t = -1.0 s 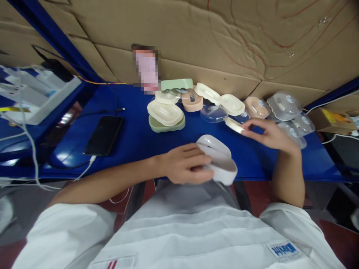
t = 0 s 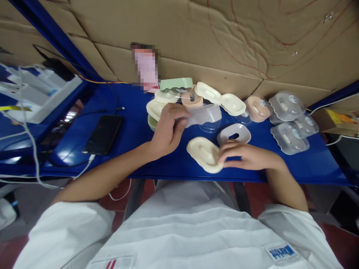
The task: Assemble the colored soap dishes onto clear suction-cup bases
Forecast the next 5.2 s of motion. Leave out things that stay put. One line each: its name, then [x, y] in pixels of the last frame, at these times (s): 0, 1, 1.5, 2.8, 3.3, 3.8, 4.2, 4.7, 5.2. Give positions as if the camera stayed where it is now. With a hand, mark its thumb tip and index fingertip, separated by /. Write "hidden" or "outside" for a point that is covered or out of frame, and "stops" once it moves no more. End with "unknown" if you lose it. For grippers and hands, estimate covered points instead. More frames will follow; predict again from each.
lavender soap dish: [202, 116] [202, 133] [202, 131] [202, 130] [201, 131] [200, 139] [198, 140] [201, 138] [197, 138]
cream soap dish base: [205, 154] [200, 144] [201, 143] [202, 139] [201, 133] [202, 140] [199, 141] stops
clear lid with sticker: [210, 123] [210, 123] [210, 123] [210, 123] [210, 123] [210, 123] [219, 121] [221, 122] [196, 133]
left hand: [184, 121]/[192, 111] [193, 143]/[201, 138] [191, 139]/[201, 132] [190, 140]/[198, 132] [191, 140]/[196, 131] [193, 151]/[189, 144] [191, 154]/[190, 146] [188, 146]/[197, 135] [194, 146]/[201, 122]
right hand: [231, 169]/[225, 160] [202, 155]/[201, 142] [206, 146]/[203, 138] [206, 146]/[201, 136] [205, 149]/[200, 136] [216, 130]/[212, 120] [215, 130]/[224, 121] [221, 131]/[228, 121] [209, 148]/[200, 132]

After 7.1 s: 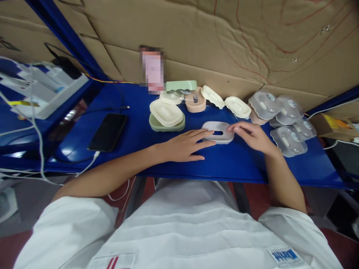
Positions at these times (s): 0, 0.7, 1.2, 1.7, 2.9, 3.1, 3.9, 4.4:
lavender soap dish: [218, 133] [205, 112] [207, 128] [208, 131] [206, 132] [207, 132] [242, 111] [242, 111]
cream soap dish base: [238, 107] [214, 132] [209, 140] [208, 134] [206, 134] [206, 133] hidden hidden
clear lid with sticker: [241, 119] [241, 119] [241, 119] [241, 119] [207, 129] [208, 129] [243, 109] [243, 109]
cream soap dish base: [166, 113] [166, 113] [166, 113] [166, 113] [166, 113] [166, 113] [173, 112] [201, 127]
green soap dish: [165, 127] [165, 127] [165, 127] [165, 127] [165, 127] [165, 127] [163, 124] [199, 141]
left hand: [203, 155]/[215, 144] [200, 129]/[201, 122] [199, 135]/[202, 131] [199, 139]/[202, 135] [200, 141]/[204, 125] [198, 139]/[203, 125] [192, 132]/[196, 123] [197, 145]/[204, 132]
right hand: [234, 132]/[227, 130] [222, 140]/[220, 135] [214, 148]/[211, 128] [213, 147]/[209, 135] [216, 143]/[206, 131] [215, 144]/[206, 131] [224, 130]/[222, 116] [212, 150]/[207, 128]

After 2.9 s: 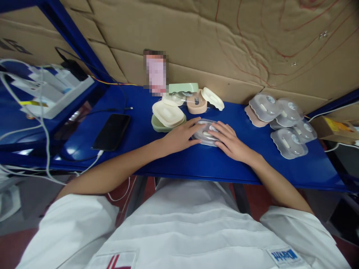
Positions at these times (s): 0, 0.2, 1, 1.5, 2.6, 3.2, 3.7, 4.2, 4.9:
lavender soap dish: [206, 133] [207, 133] [241, 113] stops
clear lid with sticker: [208, 130] [208, 130] [242, 110] stops
cream soap dish base: [168, 113] [168, 113] [174, 113] [201, 128] [207, 134] [206, 137] stops
green soap dish: [162, 127] [162, 127] [164, 125] [199, 141] [207, 132] [205, 137] [204, 139] stops
clear lid with sticker: [185, 98] [185, 98] [185, 98] [185, 98] [185, 98] [185, 98] [183, 101] [187, 102] [208, 133]
cream soap dish base: [213, 99] [213, 99] [213, 99] [213, 99] [213, 99] [216, 97] [215, 104] [215, 104] [220, 116]
left hand: [200, 141]/[205, 126] [199, 140]/[203, 126] [193, 133]/[196, 124] [198, 146]/[205, 133] [197, 140]/[204, 135] [199, 145]/[202, 139] [188, 117]/[191, 107] [185, 106]/[188, 99] [198, 138]/[198, 132]
right hand: [216, 144]/[207, 132] [215, 145]/[207, 132] [224, 131]/[222, 117] [212, 151]/[207, 129] [213, 147]/[207, 137] [218, 121]/[218, 112] [218, 123]/[215, 114] [218, 124]/[217, 112] [214, 142]/[209, 123]

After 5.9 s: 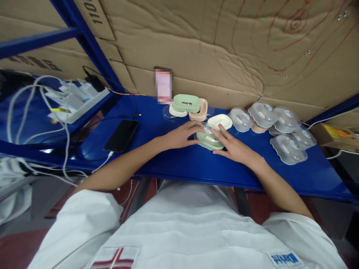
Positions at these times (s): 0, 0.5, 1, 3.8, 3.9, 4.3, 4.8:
green soap dish: [210, 140] [208, 138] [209, 138] [240, 109] [241, 108] stops
clear lid with sticker: [210, 136] [208, 134] [209, 134] [241, 108] [242, 107] stops
right hand: [214, 152]/[211, 129] [212, 149]/[213, 127] [212, 146]/[212, 124] [235, 126]/[246, 112] [237, 124]/[247, 111] [236, 127]/[238, 116] [217, 139]/[211, 127]

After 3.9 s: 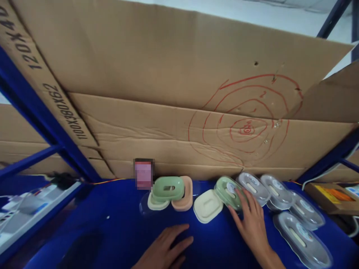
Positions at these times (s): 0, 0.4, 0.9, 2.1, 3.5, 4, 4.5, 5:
cream soap dish base: [208, 205] [208, 205] [208, 206] [199, 227] [195, 231] [195, 231] [195, 231] [188, 234]
green soap dish: [168, 188] [168, 188] [168, 188] [168, 188] [168, 188] [183, 187] [195, 226] [187, 231]
peach soap dish: [183, 194] [183, 194] [184, 199] [183, 227] [174, 225] [171, 222] [146, 233] [140, 238]
right hand: [230, 210]/[236, 191] [231, 211]/[229, 197] [213, 234]/[203, 217] [214, 263]/[199, 257] [199, 216]/[193, 199] [193, 201]/[188, 193] [213, 252]/[204, 235] [204, 251]/[192, 244]

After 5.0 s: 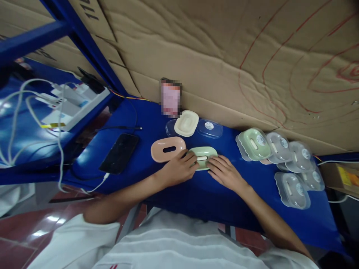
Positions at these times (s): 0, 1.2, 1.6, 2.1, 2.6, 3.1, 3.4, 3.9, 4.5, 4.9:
green soap dish: [203, 158] [202, 156] [209, 147] [219, 140] stops
clear lid with sticker: [210, 129] [202, 154] [210, 145] [219, 138] stops
peach soap dish: [168, 149] [168, 149] [162, 149] [192, 155] [195, 158] [196, 158] [197, 158] [208, 159] [216, 152] [200, 157]
cream soap dish base: [186, 123] [186, 123] [186, 123] [186, 123] [186, 123] [187, 128] [188, 132] [189, 136] [193, 152] [200, 156]
left hand: [195, 169]/[196, 166] [191, 166]/[196, 151] [191, 158]/[192, 147] [194, 168]/[202, 163] [185, 146]/[186, 133] [184, 147]/[185, 140] [184, 147]/[184, 143] [182, 147]/[179, 143] [181, 159]/[182, 155] [188, 165]/[194, 154]
right hand: [212, 172]/[205, 166] [211, 169]/[206, 157] [214, 160]/[212, 148] [212, 167]/[205, 157] [209, 169]/[205, 160] [209, 169]/[206, 160] [209, 170]/[207, 161] [212, 173]/[213, 165] [222, 165]/[218, 157] [207, 171]/[201, 160]

